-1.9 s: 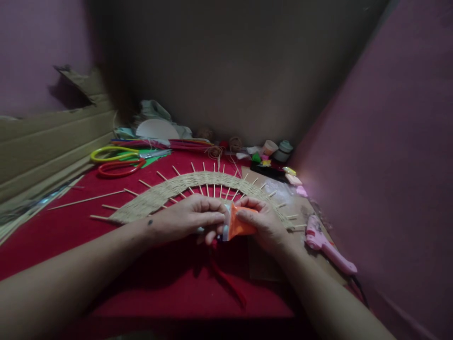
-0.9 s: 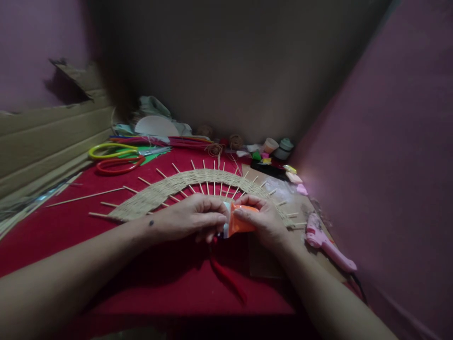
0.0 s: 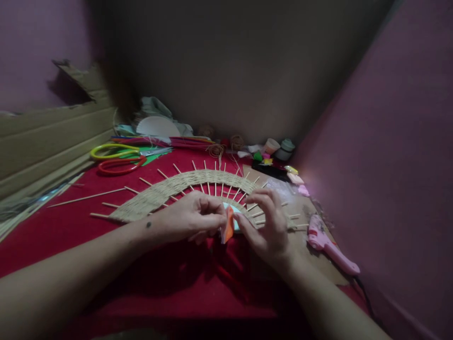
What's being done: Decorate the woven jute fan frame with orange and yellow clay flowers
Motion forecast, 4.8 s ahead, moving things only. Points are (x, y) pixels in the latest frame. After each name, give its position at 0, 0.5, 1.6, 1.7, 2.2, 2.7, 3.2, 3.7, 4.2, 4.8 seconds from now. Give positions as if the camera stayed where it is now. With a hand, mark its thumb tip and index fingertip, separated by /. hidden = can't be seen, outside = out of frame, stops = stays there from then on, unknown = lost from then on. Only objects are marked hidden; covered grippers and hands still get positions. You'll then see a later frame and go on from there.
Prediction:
plastic packet of orange clay: (228, 225) (231, 206) (230, 212) (231, 210) (230, 212) (239, 215) (243, 210) (246, 208) stops
left hand: (231, 223)/(225, 234) (229, 223)/(225, 233) (224, 216)/(218, 224) (225, 218)/(222, 225) (220, 208)/(218, 217) (225, 201)/(224, 211) (218, 193)/(212, 197) (221, 187)/(219, 198) (210, 276)/(198, 262) (228, 220)/(220, 234)
right hand: (239, 215)/(243, 208) (232, 225)/(235, 233) (235, 222)/(236, 234) (233, 223)/(233, 235) (234, 222)/(237, 208) (235, 222)/(232, 203) (238, 216)/(238, 196) (240, 216)/(241, 195) stops

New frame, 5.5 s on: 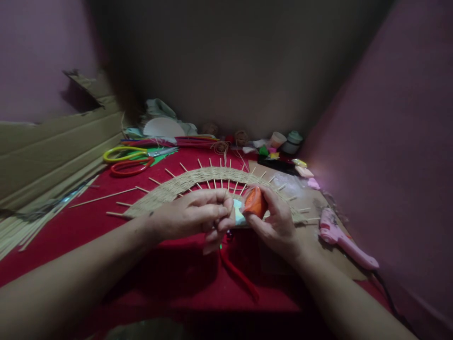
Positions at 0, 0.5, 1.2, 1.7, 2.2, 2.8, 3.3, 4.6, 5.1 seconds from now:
plastic packet of orange clay: (254, 202) (254, 202) (255, 202) (255, 203) (264, 205) (260, 209) (260, 211) (256, 207) (263, 202)
left hand: (232, 211)/(228, 218) (229, 211)/(233, 214) (224, 209)/(218, 213) (218, 209)/(216, 213) (236, 211)/(230, 208) (242, 210)/(235, 217) (242, 212)/(236, 220) (239, 215)/(235, 223) (239, 211)/(243, 208)
right hand: (248, 209)/(249, 191) (249, 209)/(250, 190) (250, 209)/(250, 189) (250, 211)/(249, 191) (240, 222)/(251, 197) (242, 216)/(249, 197) (245, 219)/(250, 200) (236, 225)/(246, 206) (244, 215)/(250, 201)

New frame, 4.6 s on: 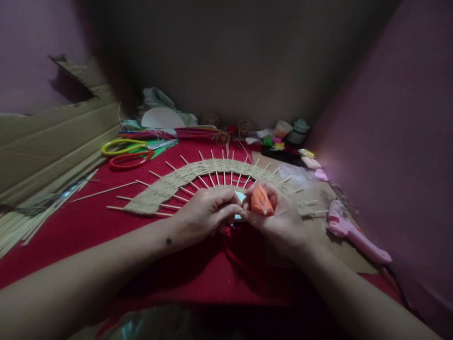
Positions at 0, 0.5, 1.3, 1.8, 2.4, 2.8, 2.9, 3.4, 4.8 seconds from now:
plastic packet of orange clay: (261, 200) (269, 195) (262, 197) (261, 196) (255, 195) (249, 197) (250, 197) (249, 198) (247, 202)
left hand: (242, 208)/(239, 217) (243, 205)/(247, 201) (246, 216)/(238, 221) (237, 250)/(230, 241) (242, 214)/(247, 197) (236, 204)/(239, 207) stops
right hand: (239, 219)/(250, 199) (249, 208)/(255, 194) (241, 219)/(249, 193) (240, 211)/(249, 187) (244, 203)/(251, 180) (242, 206)/(245, 188) (243, 205)/(245, 189) (243, 206)/(245, 187) (239, 210)/(242, 196)

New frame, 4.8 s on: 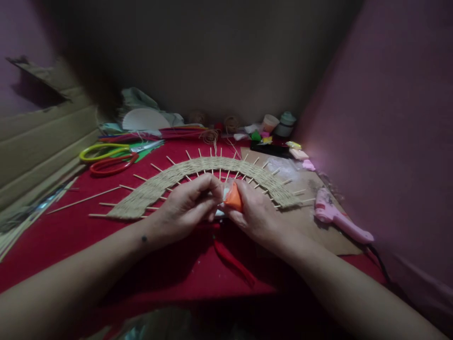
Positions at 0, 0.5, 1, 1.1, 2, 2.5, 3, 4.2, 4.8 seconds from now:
small piece of orange clay: hidden hidden hidden hidden hidden hidden hidden (192, 168) (201, 174)
left hand: (218, 198)/(219, 204) (219, 201)/(219, 206) (218, 200)/(221, 206) (217, 199)/(221, 205) (219, 197)/(220, 197) (221, 200)/(226, 196) (223, 208)/(223, 214) (205, 179)/(201, 185) (209, 180)/(215, 178)
right hand: (226, 206)/(229, 192) (227, 207)/(228, 193) (230, 205)/(230, 195) (229, 205)/(230, 195) (228, 205)/(231, 196) (229, 208)/(227, 192) (224, 208)/(223, 190) (227, 200)/(227, 194) (228, 196)/(231, 186)

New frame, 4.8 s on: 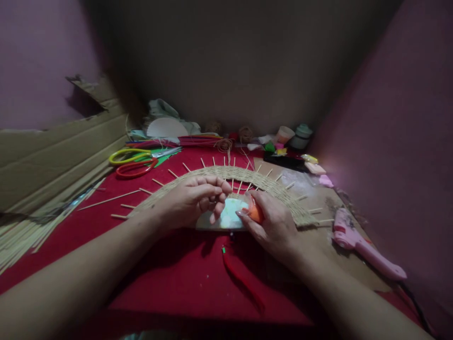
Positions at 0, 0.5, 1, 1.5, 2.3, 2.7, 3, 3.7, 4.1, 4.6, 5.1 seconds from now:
plastic packet of orange clay: (253, 211) (252, 208) (261, 208) (262, 207) stops
small piece of orange clay: (218, 188) (223, 191) (222, 186) (227, 198) (222, 196) (214, 184) (207, 174) hidden hidden hidden hidden
left hand: (225, 192)/(231, 192) (226, 191)/(221, 193) (225, 185)/(230, 189) (228, 196)/(233, 197) (225, 196)/(227, 196) (225, 190)/(228, 188) (211, 172)/(212, 178) (225, 196)/(220, 201) (224, 204)/(222, 207) (224, 223)/(226, 216) (222, 204)/(196, 214)
right hand: (241, 210)/(245, 199) (241, 209)/(244, 201) (249, 209)/(251, 196) (251, 207)/(253, 198) stops

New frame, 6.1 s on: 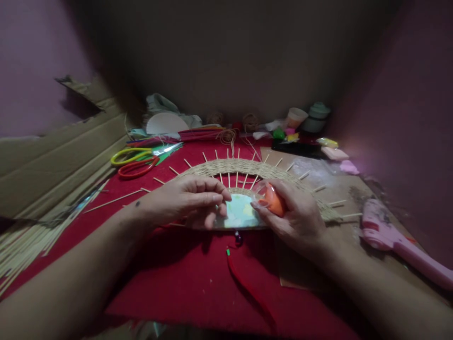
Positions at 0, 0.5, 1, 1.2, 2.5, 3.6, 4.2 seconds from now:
plastic packet of orange clay: (270, 198) (270, 199) (269, 201) (268, 201) (260, 203) stops
small piece of orange clay: (224, 199) (227, 203) (230, 207) stops
small piece of orange clay: hidden hidden hidden hidden (225, 182) (217, 179) hidden
left hand: (224, 197)/(227, 206) (233, 210)/(241, 207) (232, 209)/(238, 206) (229, 200)/(229, 201) (223, 182)/(222, 188) (223, 178)/(222, 177) (224, 191)/(229, 191)
right hand: (259, 201)/(261, 191) (257, 202)/(260, 190) (256, 203)/(259, 191) (254, 204)/(258, 194) (255, 207)/(252, 195) (257, 206)/(255, 199) (256, 206)/(255, 193)

